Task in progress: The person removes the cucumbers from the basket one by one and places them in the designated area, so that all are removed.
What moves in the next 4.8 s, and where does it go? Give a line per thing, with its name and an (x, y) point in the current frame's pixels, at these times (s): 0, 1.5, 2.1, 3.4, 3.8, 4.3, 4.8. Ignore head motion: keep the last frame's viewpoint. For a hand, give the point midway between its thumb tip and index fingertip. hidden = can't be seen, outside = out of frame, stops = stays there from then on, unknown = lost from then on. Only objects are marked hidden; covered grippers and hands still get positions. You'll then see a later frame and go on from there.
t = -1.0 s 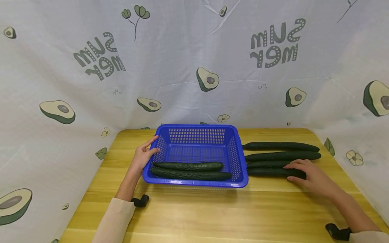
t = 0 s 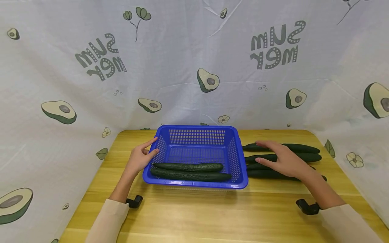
dark green cucumber: (189, 167) (189, 167) (189, 167) (187, 163) (188, 161) (196, 154) (213, 151)
right hand: (265, 153) (200, 160) (201, 168) (203, 164) (204, 161) (211, 156) (229, 152)

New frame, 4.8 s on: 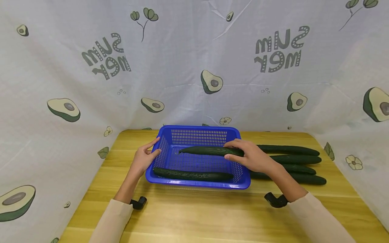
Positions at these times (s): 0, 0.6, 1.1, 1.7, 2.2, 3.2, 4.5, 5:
dark green cucumber: (216, 151) (238, 152) (259, 157) (285, 164) (290, 176) (290, 182) (291, 185) (291, 185)
right hand: (232, 153) (254, 154) (275, 160) (304, 167) (307, 179) (300, 184) (290, 168) (261, 153)

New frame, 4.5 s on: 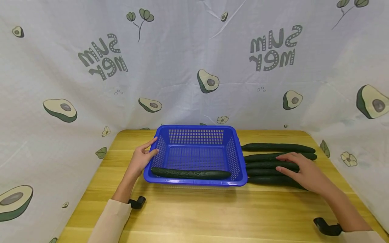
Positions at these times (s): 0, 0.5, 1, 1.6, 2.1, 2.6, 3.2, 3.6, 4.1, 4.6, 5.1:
dark green cucumber: (191, 175) (191, 175) (191, 175) (191, 175) (191, 175) (190, 175) (190, 173) (190, 169) (190, 165) (195, 160) (218, 153)
right hand: (285, 165) (257, 151) (228, 155) (208, 162) (204, 172) (205, 175) (205, 173) (205, 170) (203, 166) (208, 160) (232, 153)

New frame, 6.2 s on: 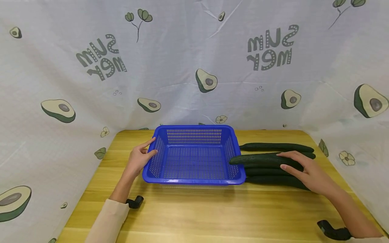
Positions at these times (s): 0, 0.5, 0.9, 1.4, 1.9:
dark green cucumber: (274, 161) (291, 169) (291, 180) (290, 187) (290, 189)
right hand: (288, 162) (307, 172) (304, 182) (300, 189) (299, 191)

